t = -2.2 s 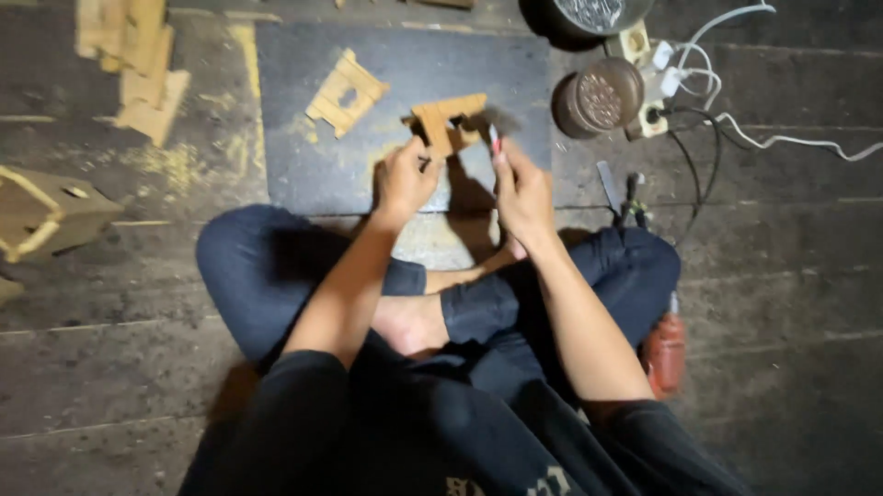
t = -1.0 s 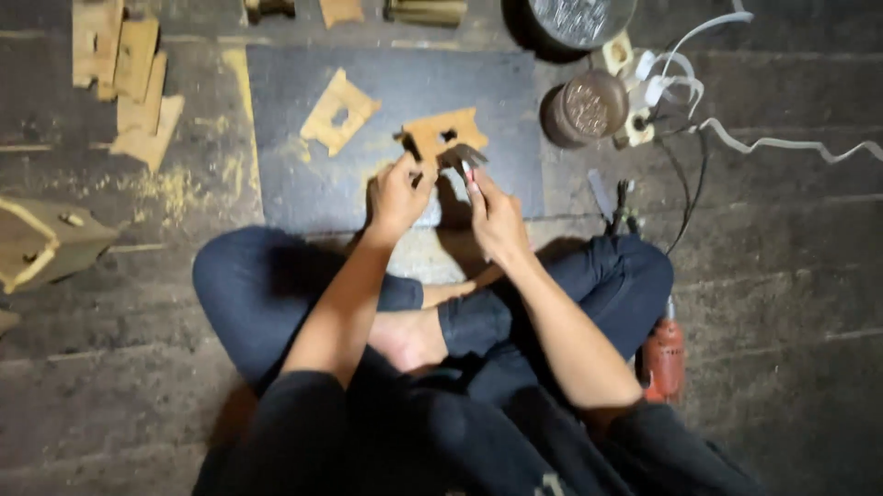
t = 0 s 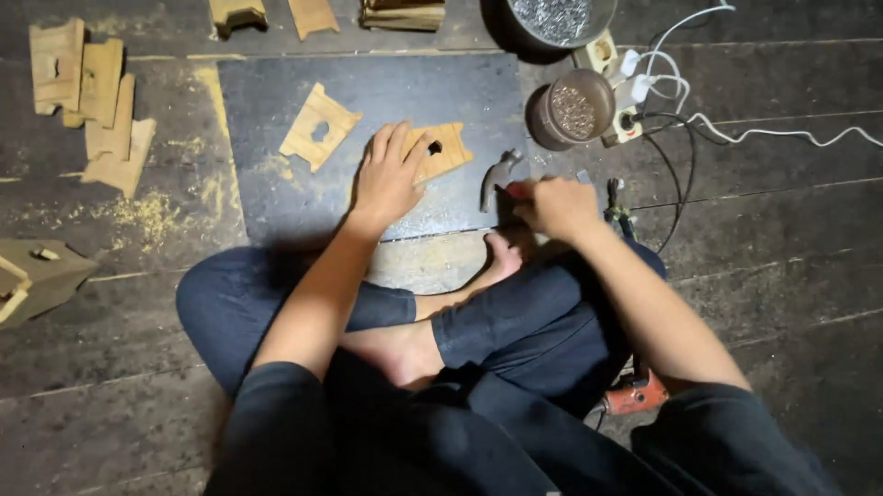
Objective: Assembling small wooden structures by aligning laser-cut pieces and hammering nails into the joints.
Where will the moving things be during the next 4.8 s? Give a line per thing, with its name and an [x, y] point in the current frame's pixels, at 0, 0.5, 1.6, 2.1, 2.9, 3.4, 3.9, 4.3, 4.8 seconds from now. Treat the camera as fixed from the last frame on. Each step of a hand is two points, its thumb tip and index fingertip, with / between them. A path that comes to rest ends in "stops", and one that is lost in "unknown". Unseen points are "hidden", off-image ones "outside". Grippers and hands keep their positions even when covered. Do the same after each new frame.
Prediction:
right hand: [518, 213]/[525, 196] [570, 104]/[575, 96] [621, 78]/[629, 73] [599, 89]/[592, 67] [614, 91]/[607, 87] [616, 96]/[607, 95] [611, 83]/[606, 72] [608, 84]/[615, 81] [486, 134]/[463, 130]

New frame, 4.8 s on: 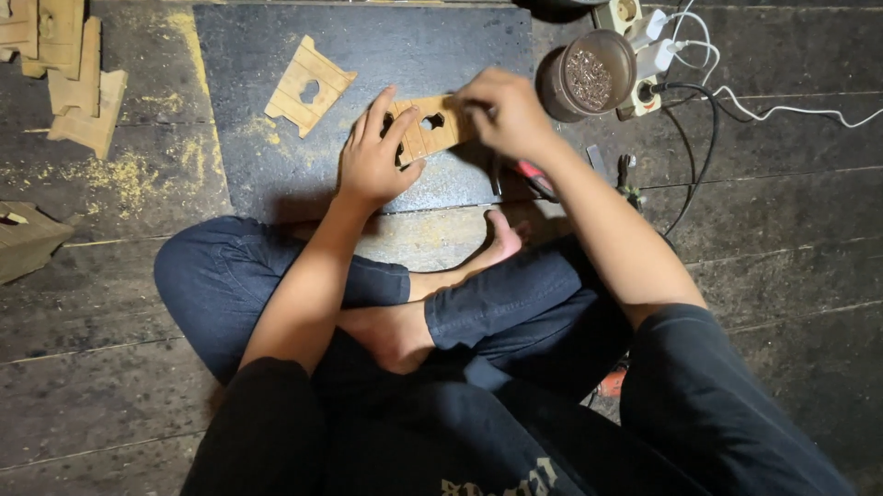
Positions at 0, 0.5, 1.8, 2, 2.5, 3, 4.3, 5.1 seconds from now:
claw hammer with red and black handle: [524, 168] [524, 168] [524, 168] [514, 167] [513, 121] [480, 133] [471, 149] [470, 146]
three-sided wooden assembly: [428, 127] [423, 127] [421, 126] [427, 128] [423, 116] [427, 114] [426, 111] [427, 102]
left hand: [416, 162]/[416, 112] [416, 162]/[414, 111] [416, 159]/[414, 109] [419, 162]/[418, 111] [413, 150]/[423, 119] [413, 148]/[423, 119] [424, 147]/[425, 117] [424, 140]/[430, 114]
right hand: [478, 109]/[453, 102] [453, 136]/[439, 114] [446, 141]/[438, 127] [500, 161]/[501, 116] [511, 150]/[514, 109] [488, 154]/[484, 126] [477, 169]/[476, 151] [477, 161]/[472, 149]

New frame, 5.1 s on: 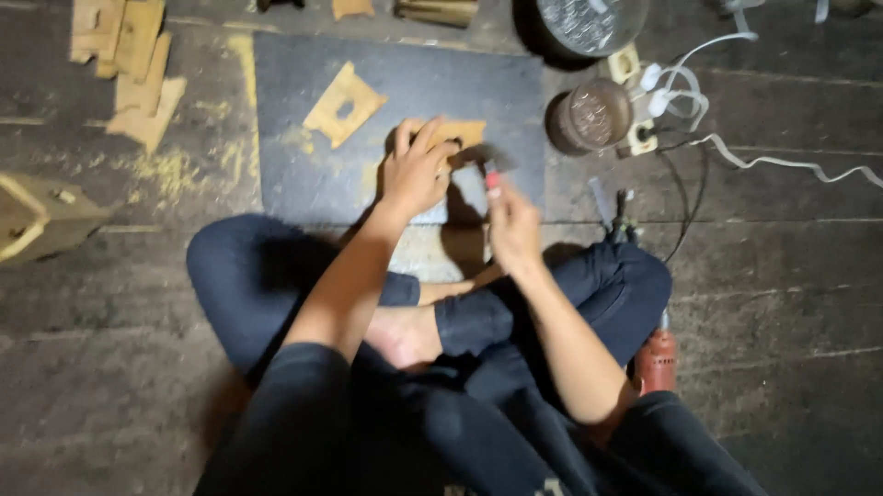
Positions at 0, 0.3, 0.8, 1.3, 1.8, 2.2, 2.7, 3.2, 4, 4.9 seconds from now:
claw hammer with red and black handle: [491, 176] [518, 171] [495, 178] [487, 186] [537, 151] [520, 172] [517, 176] [542, 173] stops
three-sided wooden assembly: [448, 142] [450, 146] [449, 139] [449, 143] [437, 144] [425, 189] [411, 168] [414, 174] [399, 177] [404, 174]
flat wooden panel with cutout: [344, 105] [344, 105] [344, 105] [344, 105] [344, 105] [344, 105] [346, 107] [383, 110] [452, 167] [472, 163]
left hand: [445, 174]/[452, 152] [445, 177]/[446, 152] [441, 173]/[448, 148] [440, 173]/[449, 149] [425, 178]/[416, 133] [418, 146]/[378, 106] [344, 138]/[309, 83] [345, 132]/[317, 102] [381, 200]/[385, 152] [421, 198]/[425, 137]
right hand: [495, 191]/[490, 182] [519, 188]/[502, 199] [496, 189]/[491, 180] [487, 198]/[484, 182] [538, 176]/[541, 145] [521, 197]/[524, 172] [511, 195]/[518, 171] [437, 190]/[468, 140] [428, 207]/[448, 166] [546, 130]/[555, 120]

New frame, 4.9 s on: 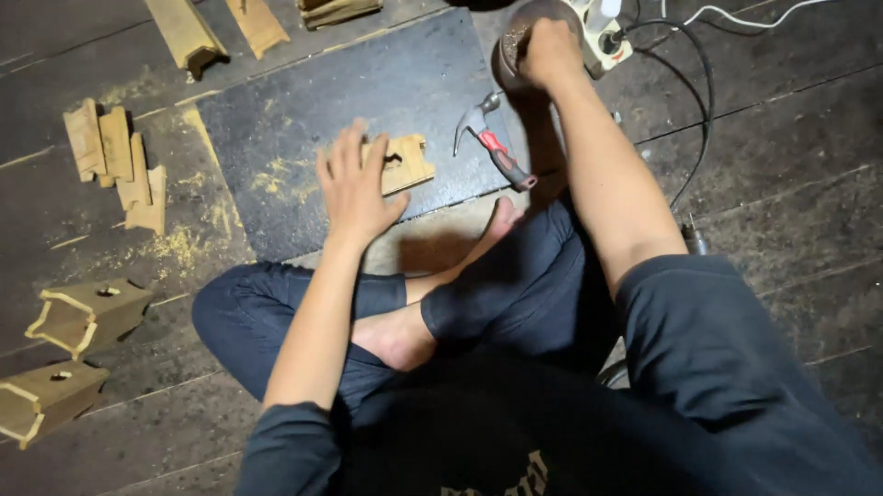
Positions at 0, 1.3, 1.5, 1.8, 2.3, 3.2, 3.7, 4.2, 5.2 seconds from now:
claw hammer with red and black handle: [490, 141] [490, 141] [490, 141] [490, 141] [490, 141] [490, 141] [490, 141] [490, 141] [459, 117]
three-sided wooden assembly: [397, 171] [392, 160] [392, 162] [391, 149] stops
flat wooden panel with cutout: [395, 163] [395, 152] [392, 156] [386, 146] [377, 150] [377, 149] [378, 147] [381, 146] [389, 149]
left hand: [403, 195]/[382, 136] [412, 180]/[393, 134] [408, 181]/[386, 130] [402, 171]/[373, 125] stops

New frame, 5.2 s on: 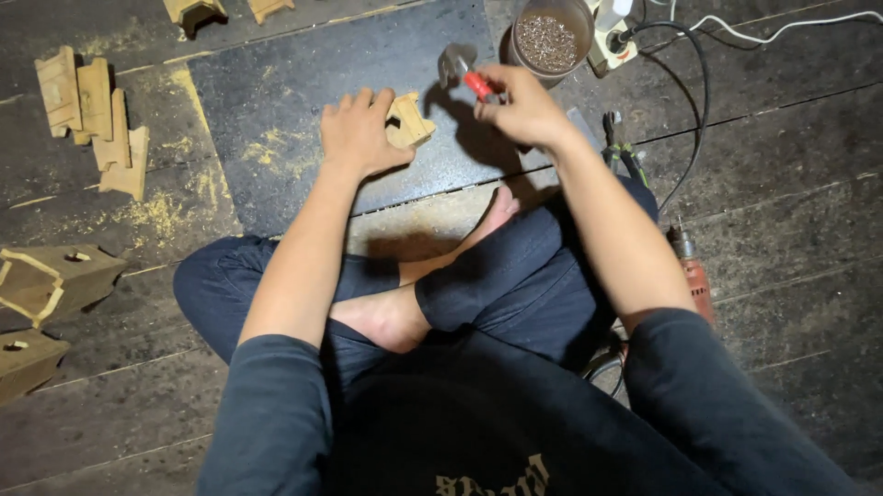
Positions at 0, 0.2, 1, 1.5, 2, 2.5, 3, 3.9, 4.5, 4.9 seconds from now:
claw hammer with red and black handle: [476, 84] [484, 86] [477, 85] [491, 99] [491, 99] [475, 111] [469, 119] [449, 143] [489, 133] [500, 134]
left hand: [403, 150]/[384, 94] [403, 150]/[384, 94] [405, 150]/[385, 90] [420, 150]/[392, 98] [422, 149]/[393, 100] [424, 145]/[394, 100] [427, 144]/[397, 98] [433, 145]/[400, 93] [430, 145]/[401, 91] [414, 152]/[398, 92]
right hand: [482, 114]/[470, 77] [489, 115]/[472, 92] [468, 104]/[472, 72] [489, 125]/[489, 88] [482, 131]/[489, 84] [466, 139]/[482, 106] [456, 151]/[465, 120] [446, 171]/[452, 143] [470, 160]/[482, 140] [502, 162]/[505, 134]

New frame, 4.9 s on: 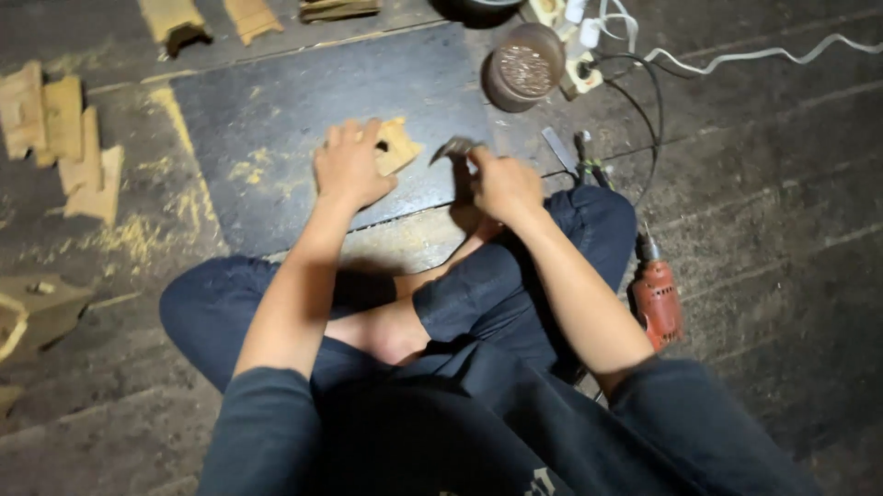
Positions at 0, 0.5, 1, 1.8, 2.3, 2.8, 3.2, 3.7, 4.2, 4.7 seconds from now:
claw hammer with red and black handle: [470, 163] [468, 181] stops
three-sided wooden assembly: [389, 150] [377, 147] [389, 160] [380, 179] [381, 174] [385, 170] [388, 172] stops
flat wooden panel with cutout: [385, 145] [375, 141] [384, 155] [374, 174] [374, 169] [378, 166] [381, 167] stops
pliers with green and black handles: [589, 163] [592, 145] [587, 159] [492, 131] [386, 184] [386, 183] [381, 187] [370, 187] [371, 193] [398, 180]
left hand: [391, 179]/[373, 123] [390, 173]/[358, 124] [390, 186]/[373, 132] [363, 200]/[364, 153] [367, 199]/[366, 150] [372, 199]/[370, 146] [374, 200]/[373, 145] stops
right hand: [476, 188]/[477, 162] [576, 150]/[592, 141] [594, 174]/[606, 141] [536, 137]/[531, 125] [427, 175]/[426, 162] [433, 164]/[424, 156] [424, 166]/[420, 158] [414, 164]/[410, 154] [412, 158]/[410, 151] [439, 163]/[437, 152]

